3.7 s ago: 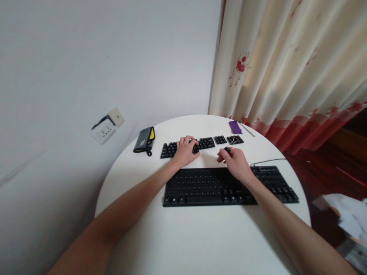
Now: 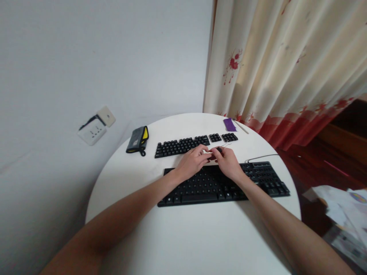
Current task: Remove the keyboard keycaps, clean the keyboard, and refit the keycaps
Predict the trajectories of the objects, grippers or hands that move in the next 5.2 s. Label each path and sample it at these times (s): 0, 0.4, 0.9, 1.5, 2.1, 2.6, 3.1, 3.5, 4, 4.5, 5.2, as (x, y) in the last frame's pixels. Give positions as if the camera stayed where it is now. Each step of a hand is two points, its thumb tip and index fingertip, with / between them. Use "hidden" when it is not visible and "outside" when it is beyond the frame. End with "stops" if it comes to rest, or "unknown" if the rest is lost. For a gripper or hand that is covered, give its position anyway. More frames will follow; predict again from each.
wire keycap puller with black handle: (219, 150) (221, 150) (224, 147) (224, 147) (223, 147) (223, 147) (221, 150) (216, 161) (226, 174) (224, 174) (219, 150)
small black keycap: (208, 160) (210, 161) (196, 148) (193, 148) (192, 149) (192, 150) hidden hidden hidden hidden hidden
left hand: (208, 160)/(213, 157) (211, 163)/(213, 160) (202, 151)/(200, 148) (198, 152)/(197, 145) (196, 151)/(194, 140) (196, 151)/(194, 141) (202, 153)/(204, 154) (202, 156)/(203, 159) (202, 156)/(203, 159) (202, 156)/(203, 158) (202, 152)/(206, 151)
right hand: (212, 149)/(210, 155) (214, 149)/(211, 155) (217, 145)/(214, 151) (217, 145)/(213, 151) (216, 145)/(213, 152) (215, 146)/(213, 152) (213, 149)/(211, 155) (211, 164)/(208, 167) (222, 183)/(220, 185) (222, 186)/(221, 189) (211, 151)/(210, 156)

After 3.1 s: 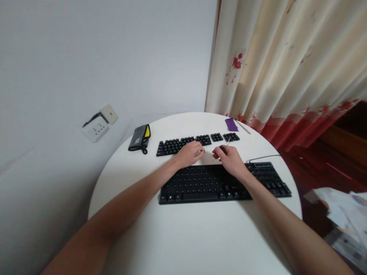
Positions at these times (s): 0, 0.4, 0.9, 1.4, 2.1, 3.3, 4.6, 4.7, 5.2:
wire keycap puller with black handle: (223, 149) (218, 160) (227, 174) (226, 173) (221, 150) (219, 150) (217, 156) (217, 156) (219, 149)
small black keycap: hidden hidden hidden hidden (209, 158) (207, 155) (204, 155) (205, 156) (211, 151)
left hand: (203, 152)/(205, 154) (203, 155)/(204, 158) (203, 155)/(204, 158) (204, 155)/(204, 158) (204, 151)/(208, 151) (208, 159)/(210, 156) (208, 165)/(203, 155) (208, 165)/(203, 155) (194, 145)/(195, 150)
right hand: (215, 148)/(213, 154) (213, 163)/(210, 166) (223, 182)/(221, 185) (223, 185)/(222, 188) (213, 150)/(212, 155) (212, 149)/(211, 155) (207, 158)/(206, 156) (208, 158)/(207, 156) (212, 153)/(212, 151)

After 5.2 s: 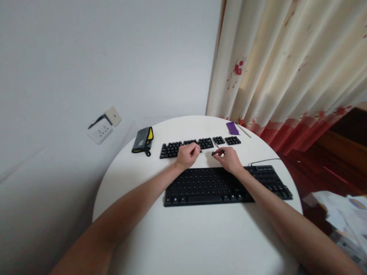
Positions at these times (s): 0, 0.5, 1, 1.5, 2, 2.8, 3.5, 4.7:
wire keycap puller with black handle: (221, 152) (214, 151) (210, 149) (209, 149) (209, 149) (243, 155) (268, 182) (252, 183)
small black keycap: (213, 154) (206, 153) (204, 152) (203, 151) (203, 151) hidden hidden hidden
left hand: (198, 147)/(199, 153) (197, 146)/(197, 152) (192, 141)/(194, 149) (192, 142)/(194, 149) (193, 142)/(195, 150) (197, 145)/(198, 153) (200, 147)/(200, 154) (202, 147)/(198, 155)
right hand: (214, 155)/(215, 154) (209, 155)/(211, 155) (206, 153)/(208, 153) (206, 153)/(207, 153) (205, 153)/(206, 152) (242, 148)/(234, 156) (257, 176)/(255, 182) (243, 180)/(240, 182)

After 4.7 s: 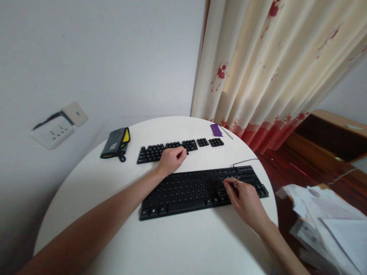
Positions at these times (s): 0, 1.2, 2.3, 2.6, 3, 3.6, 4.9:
wire keycap puller with black handle: (235, 186) (235, 183) (247, 184) (230, 196) (226, 196) (229, 171) (204, 150)
long black keycap: (221, 192) (223, 194) (223, 194) (223, 194) (222, 194) (218, 170) (196, 154)
right hand: (226, 183)/(224, 185) (229, 180)/(226, 187) (241, 181)/(235, 185) (222, 196)/(217, 194) (224, 194)/(218, 194) (219, 172)/(217, 171) (199, 157)/(203, 156)

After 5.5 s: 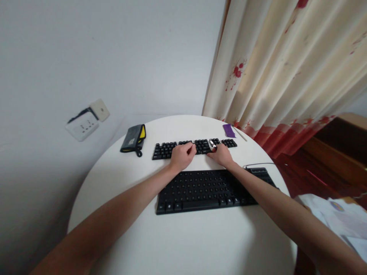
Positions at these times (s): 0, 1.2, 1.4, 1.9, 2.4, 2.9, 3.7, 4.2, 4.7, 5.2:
wire keycap puller with black handle: (214, 148) (281, 163) (277, 182) (262, 188) (276, 177) (222, 149) (223, 158) (223, 158) (218, 161) (227, 149)
small black keycap: hidden hidden hidden hidden (257, 185) (208, 155) (209, 161) (209, 160) (208, 158) (219, 150)
left hand: (195, 146)/(191, 155) (195, 147)/(192, 155) (196, 147)/(192, 155) (196, 147)/(193, 155) (198, 149)/(194, 157) (207, 160)/(208, 152) (208, 163)/(207, 159) (208, 164)/(209, 160) (207, 161)/(208, 157) (204, 156)/(205, 156)
right hand: (209, 154)/(213, 155) (286, 155)/(270, 161) (273, 173)/(267, 180) (256, 182)/(254, 188) (265, 169)/(262, 179) (216, 143)/(213, 151) (217, 152)/(210, 156) (219, 151)/(213, 157) (214, 159)/(209, 155) (219, 154)/(218, 151)

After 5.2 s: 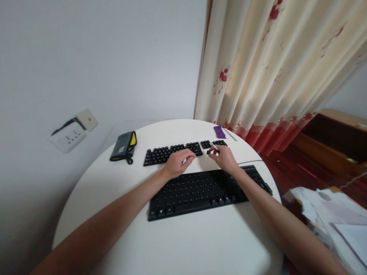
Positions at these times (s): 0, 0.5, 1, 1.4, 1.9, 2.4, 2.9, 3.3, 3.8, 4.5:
wire keycap puller with black handle: (217, 150) (214, 149) (215, 149) (231, 138) (266, 171) (260, 183) (268, 179) (271, 177) (232, 156) (211, 160)
small black keycap: hidden hidden hidden hidden hidden hidden hidden (256, 186) (215, 161) (197, 161)
left hand: (193, 159)/(196, 159) (192, 159)/(193, 163) (192, 160)/(194, 165) (192, 160)/(193, 165) (192, 159)/(193, 165) (193, 159)/(192, 165) (192, 160)/(193, 165) (194, 161)/(193, 165) (198, 166)/(198, 163) (198, 164)/(198, 159)
right hand: (210, 156)/(209, 153) (212, 154)/(210, 152) (212, 154)/(210, 152) (227, 138)/(223, 143) (261, 165)/(258, 173) (253, 179)/(252, 184) (259, 175)/(258, 183) (261, 173)/(259, 181) (223, 154)/(222, 157) (205, 157)/(201, 158)

